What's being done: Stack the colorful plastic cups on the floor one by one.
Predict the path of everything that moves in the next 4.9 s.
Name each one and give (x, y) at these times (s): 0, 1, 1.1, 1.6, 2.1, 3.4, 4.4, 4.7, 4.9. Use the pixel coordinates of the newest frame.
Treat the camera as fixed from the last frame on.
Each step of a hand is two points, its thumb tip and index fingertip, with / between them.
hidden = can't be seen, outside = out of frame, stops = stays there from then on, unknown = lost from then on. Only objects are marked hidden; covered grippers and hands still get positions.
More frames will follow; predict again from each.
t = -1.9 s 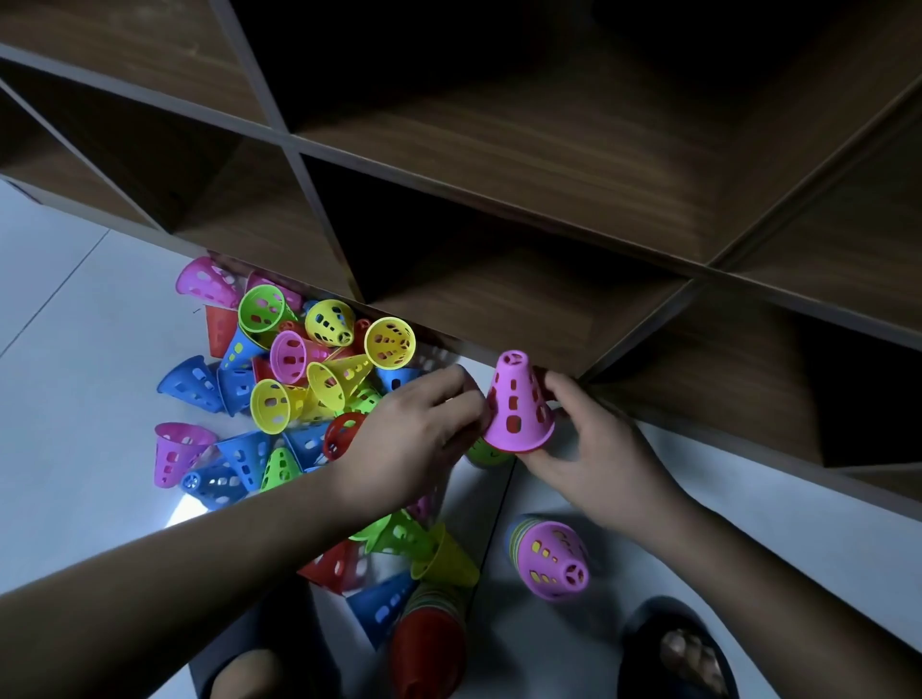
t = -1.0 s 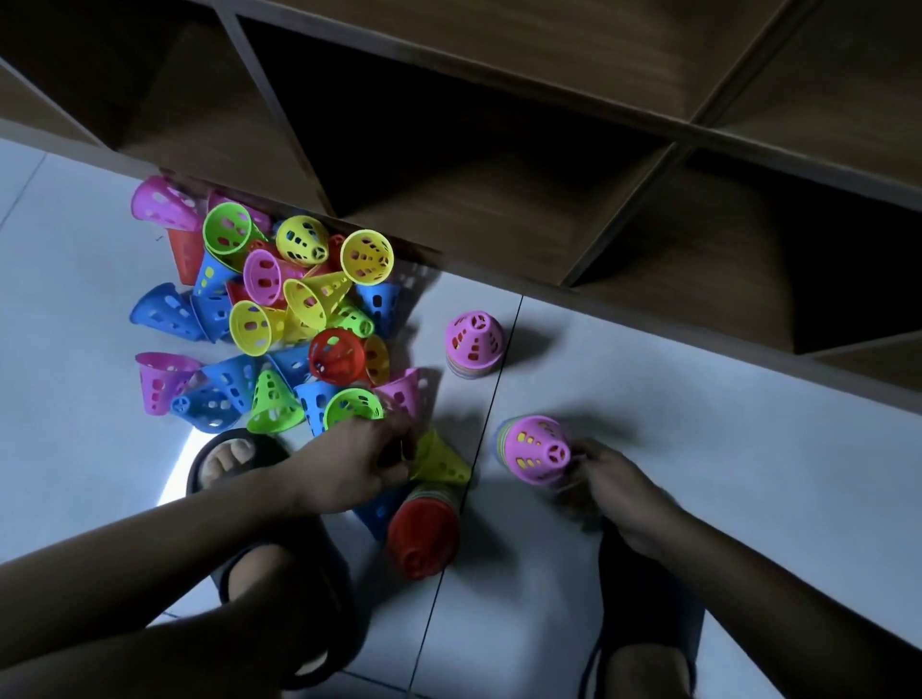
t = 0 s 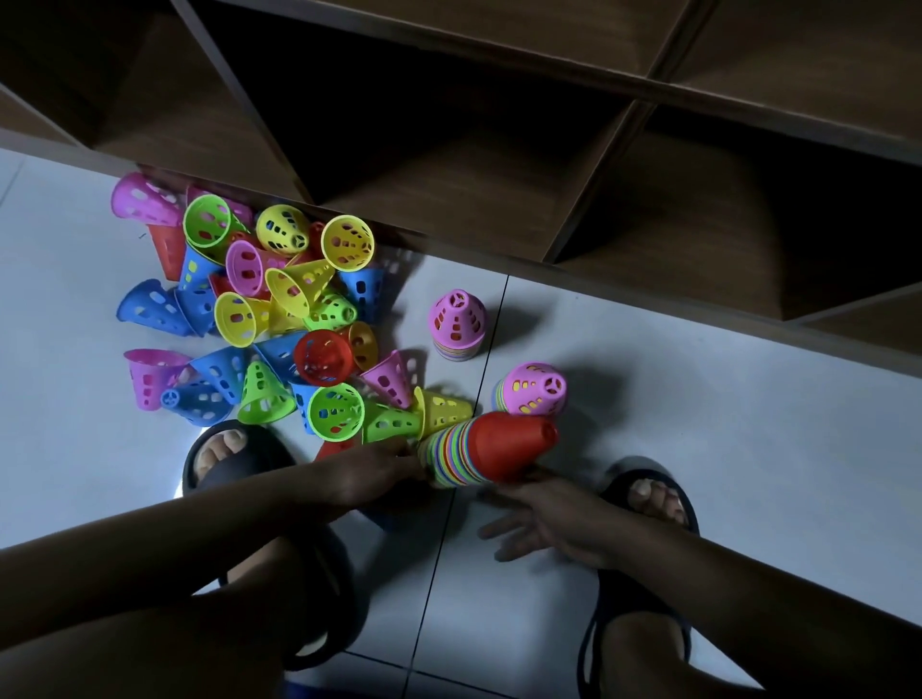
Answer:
tall cup stack with red top: (484, 450) (459, 393) (458, 390) (457, 393) (459, 376) (520, 325) stops
blue perforated cup: (408, 504) (408, 504) (408, 504) (408, 504) (408, 504) (408, 504) (408, 504) (387, 499) (385, 503)
yellow perforated cup: (441, 412) (441, 412) (441, 412) (441, 412) (441, 412) (441, 412) (441, 412) (441, 412) (315, 396)
left hand: (426, 471)/(430, 471) (414, 368)/(411, 377) (414, 316)/(405, 310) (445, 327)/(434, 304) (436, 324)/(411, 292) (503, 359)/(484, 328) (393, 415)/(390, 361) (387, 420)/(385, 365) (383, 425)/(385, 368)
right hand: (494, 488)/(483, 480) (480, 475)/(486, 451) (483, 471)/(487, 450) (479, 456)/(471, 465) (492, 439)/(498, 451) (538, 372)/(532, 358) (381, 536)/(414, 475) (367, 514)/(398, 471) (362, 498)/(402, 488)

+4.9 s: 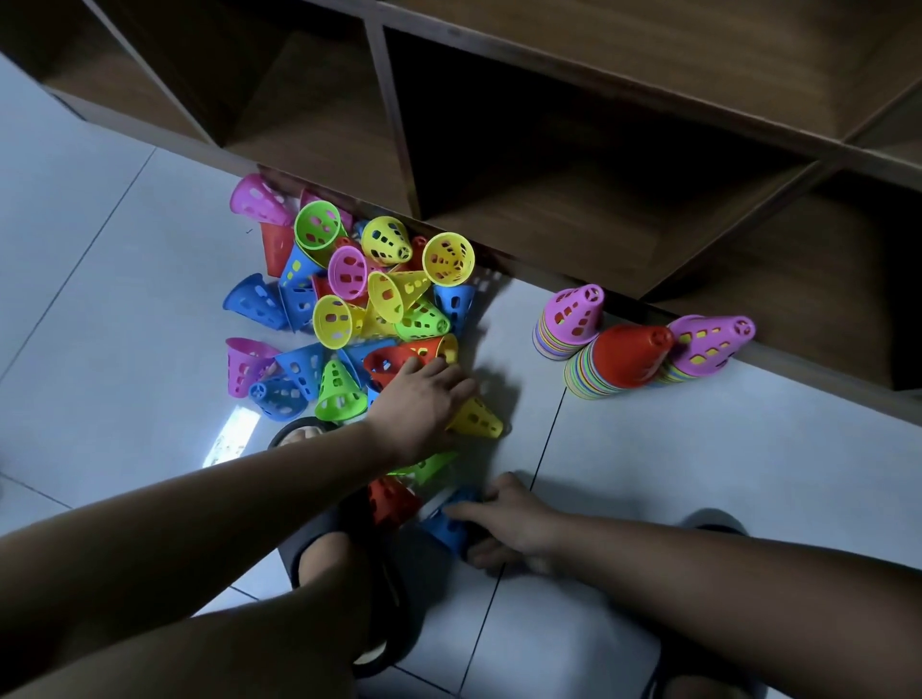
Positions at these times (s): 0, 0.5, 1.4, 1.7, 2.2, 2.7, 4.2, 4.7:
blue perforated cup: (452, 522) (449, 492) (529, 397) (511, 403) (496, 391) (496, 391) hidden hidden
yellow perforated cup: (475, 419) (483, 401) (488, 406) hidden hidden hidden hidden hidden
green perforated cup: (428, 466) (428, 466) (428, 466) (428, 466) (428, 466) (426, 460) (500, 387) hidden
green perforated cup: (402, 457) (402, 457) (402, 457) (393, 454) (378, 451) (379, 446) (496, 380) (511, 402)
left hand: (462, 443)/(469, 386) (468, 433)/(455, 382) (497, 427)/(487, 384) (469, 427)/(457, 390) (396, 467)/(394, 426) (387, 468)/(382, 411) (503, 403)/(477, 370) (457, 391)/(457, 376)
right hand: (438, 514)/(471, 508) (432, 474)/(466, 451) (527, 403)/(531, 359) (518, 414)/(510, 384) (471, 456)/(459, 427) (429, 483)/(421, 430) (494, 380)/(484, 359) (515, 395)/(506, 380)

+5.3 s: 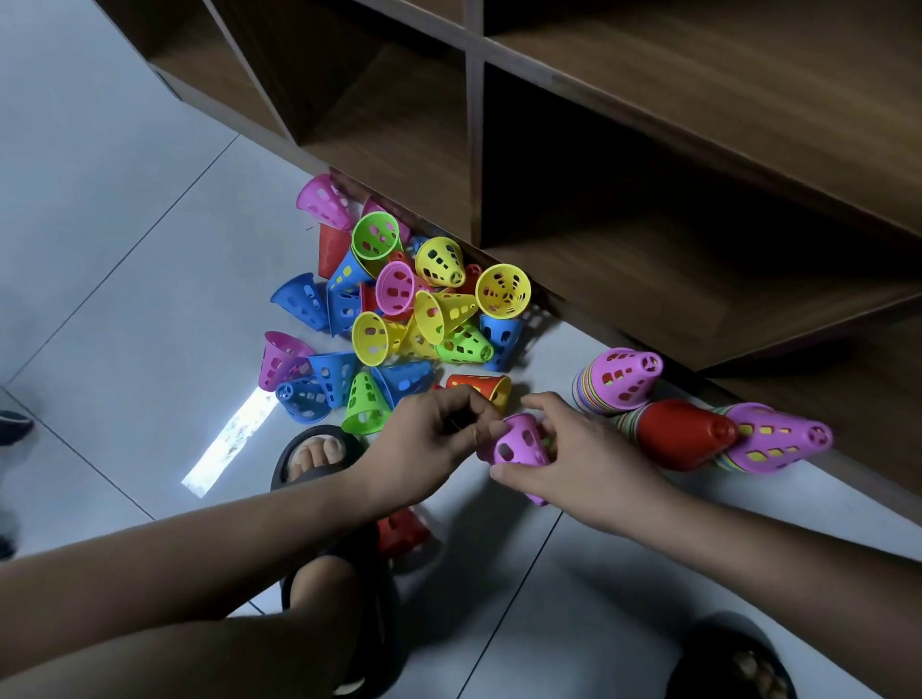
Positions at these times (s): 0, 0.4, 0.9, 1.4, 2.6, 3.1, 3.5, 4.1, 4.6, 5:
pink perforated cup: (519, 448) (557, 461) (545, 468) (485, 445) hidden hidden hidden hidden hidden hidden
red perforated cup: (402, 532) (405, 520) (416, 519) (449, 471) (445, 450) (445, 450) (445, 450) hidden hidden hidden
red cup with yellow cup nested inside: (480, 389) (480, 389) (480, 389) (480, 389) (476, 388) (494, 380) (474, 396) (451, 450) stops
blue perforated cup: (413, 433) (413, 433) (413, 433) (413, 433) (413, 433) (419, 404) (451, 438) hidden hidden hidden
red perforated cup: (429, 406) (429, 406) (429, 406) (429, 406) (425, 393) (439, 388) (449, 385) (449, 385) (449, 389) (478, 397)
green perforated cup: (364, 405) (364, 405) (364, 405) (364, 405) (364, 405) (364, 405) (364, 405) (359, 384) (370, 406) (380, 418)
left hand: (504, 425)/(497, 428) (410, 557)/(432, 503) (420, 561)/(430, 489) (457, 497)/(446, 442) (419, 415)/(427, 400) (398, 377)/(404, 387) (431, 406)/(434, 422) (395, 412)/(397, 405) (372, 403)/(349, 398) (399, 418)/(363, 388)
right hand: (495, 470)/(514, 406) (557, 485)/(549, 420) (548, 491)/(539, 422) (520, 474)/(497, 437) (499, 403)/(483, 389) (531, 361)/(523, 356) (507, 393)/(478, 374) (487, 423)/(481, 426) (483, 412)/(441, 392) (499, 412)/(480, 397)

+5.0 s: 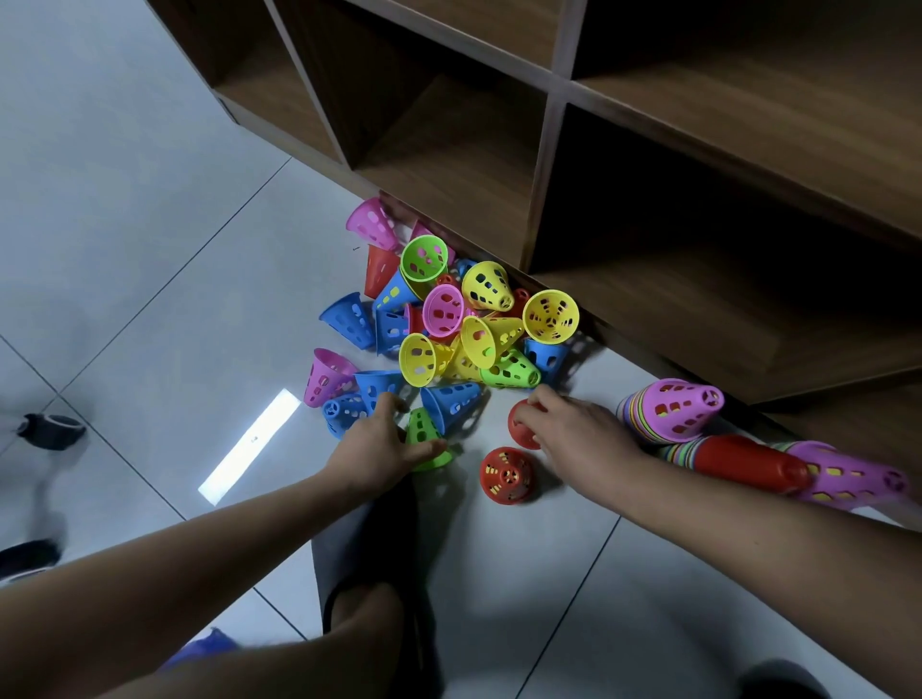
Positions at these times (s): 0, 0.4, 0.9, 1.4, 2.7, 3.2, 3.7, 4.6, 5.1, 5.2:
red perforated cup: (526, 424) (537, 427) (544, 392) (509, 479) (507, 475) hidden hidden hidden hidden hidden
green perforated cup: (424, 440) (432, 432) (501, 456) (502, 453) hidden hidden hidden hidden hidden hidden
green perforated cup: (510, 370) (510, 370) (510, 370) (510, 370) (510, 408) (508, 480) hidden hidden hidden hidden
blue perforated cup: (344, 414) (344, 414) (344, 414) (344, 414) (391, 410) (461, 444) (507, 462) (482, 434) stops
yellow perforated cup: (488, 340) (488, 340) (488, 340) (488, 340) (488, 340) (488, 340) (488, 340) (513, 389) (528, 367) (538, 369)
blue perforated cup: (449, 404) (449, 404) (449, 404) (449, 404) (449, 404) (449, 404) (449, 404) (441, 412) (463, 401) (473, 406)
left hand: (445, 441)/(407, 408) (447, 453)/(406, 420) (514, 491)/(484, 433) (462, 473)/(452, 432) (391, 427)/(375, 401) (450, 455)/(441, 420) (489, 489)/(495, 449) (420, 409)/(426, 396) (426, 385)/(437, 354) (438, 387)/(448, 357)
right hand: (546, 440)/(527, 423) (555, 431)/(539, 411) (569, 378)/(564, 365) (515, 456)/(518, 438) (525, 409)/(525, 390) (520, 487)/(511, 458) (529, 506)/(516, 452) (533, 399)/(533, 398) (551, 394)/(539, 372) (550, 402)/(534, 377)

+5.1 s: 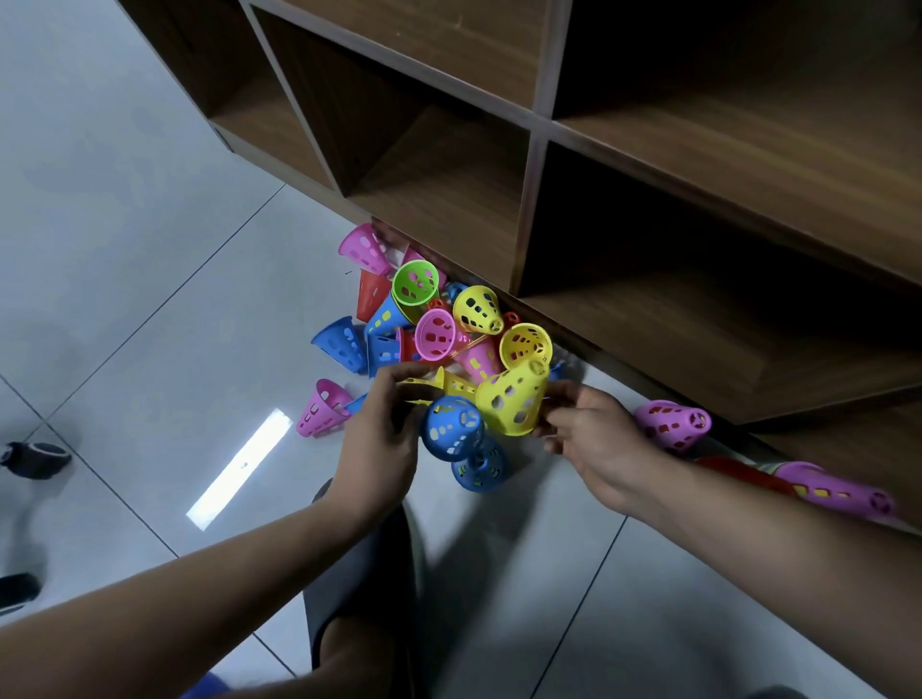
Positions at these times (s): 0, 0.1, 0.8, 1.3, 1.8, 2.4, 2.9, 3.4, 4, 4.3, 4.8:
yellow perforated cup: (513, 396) (522, 398) (486, 465) (486, 466) (480, 471) (480, 471) (480, 471) hidden hidden hidden hidden
blue perforated cup: (451, 428) (461, 432) (472, 535) (472, 535) (476, 544) (506, 527) (475, 450) hidden hidden hidden hidden
blue perforated cup: (539, 385) (539, 385) (539, 385) (539, 385) (543, 396) (524, 423) (532, 398) (484, 455) (479, 462) stops
pink cup with yellow cup nested inside: (524, 346) (524, 346) (524, 346) (524, 346) (524, 346) (524, 346) (524, 346) (524, 346) (553, 374) (546, 387) (498, 359)
blue perforated cup: (357, 405) (357, 405) (357, 405) (357, 405) (357, 405) (357, 405) (357, 405) (357, 405) (357, 405) (371, 403) (406, 378)
left hand: (417, 409)/(428, 379) (428, 411)/(438, 381) (402, 419)/(402, 410) (447, 514)/(466, 496) (478, 541)/(483, 527) (487, 519)/(483, 511) (445, 427)/(448, 452) (445, 430)/(442, 448) (364, 398)/(358, 383) (360, 394)/(364, 397) (382, 362)/(390, 379)
right hand: (541, 416)/(528, 395) (541, 424)/(524, 400) (526, 441)/(506, 441) (526, 447)/(514, 443) (571, 414)/(549, 394) (550, 421)/(552, 412) (565, 418)/(538, 402) (516, 432)/(501, 430) (567, 401)/(559, 363) (562, 389)/(549, 371) (541, 361)/(538, 346)

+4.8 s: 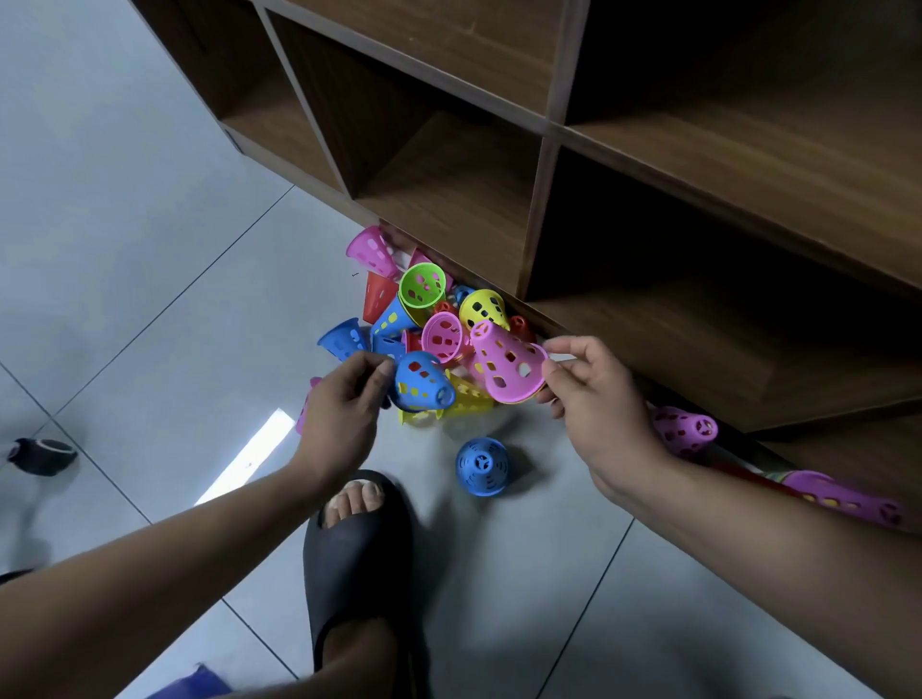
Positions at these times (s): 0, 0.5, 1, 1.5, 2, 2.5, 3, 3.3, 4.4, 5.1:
pink cup with yellow cup nested inside: (507, 363) (482, 419) (476, 469) (468, 471) (477, 468) (477, 468) (477, 468) (477, 468) hidden hidden
blue perforated cup: (421, 382) (478, 470) hidden hidden hidden hidden hidden hidden hidden hidden
pink perforated cup: (307, 406) (307, 406) (307, 406) (291, 393) (324, 409) (340, 446) (380, 422) (454, 433) hidden hidden
yellow perforated cup: (470, 398) (470, 398) (470, 398) (470, 398) (459, 397) (462, 409) (509, 409) (526, 373) (479, 465) (479, 465)
yellow perforated cup: (421, 414) (421, 414) (421, 414) (421, 414) (421, 414) (421, 414) (421, 414) (421, 414) (423, 397) (453, 403)
pink cup with yellow showing through its holes: (485, 365) (485, 365) (485, 365) (485, 365) (485, 365) (485, 365) (485, 365) (485, 365) (481, 367) (536, 419)
left hand: (388, 364)/(396, 381) (443, 426)/(450, 434) (398, 417)/(400, 419) (319, 401)/(315, 388) (347, 394)/(350, 386) (379, 421)/(387, 421) (403, 403)/(417, 407) (453, 407)/(463, 415) (422, 411)/(422, 401) (423, 384)/(435, 379)
right hand: (547, 365)/(544, 351) (527, 435)/(498, 405) (518, 448)/(501, 446) (483, 433)/(480, 428) (506, 421)/(468, 411) (481, 403)/(454, 391) (521, 386)/(521, 390) (557, 367)/(542, 363) (507, 391)/(475, 378) (535, 413)/(526, 395)

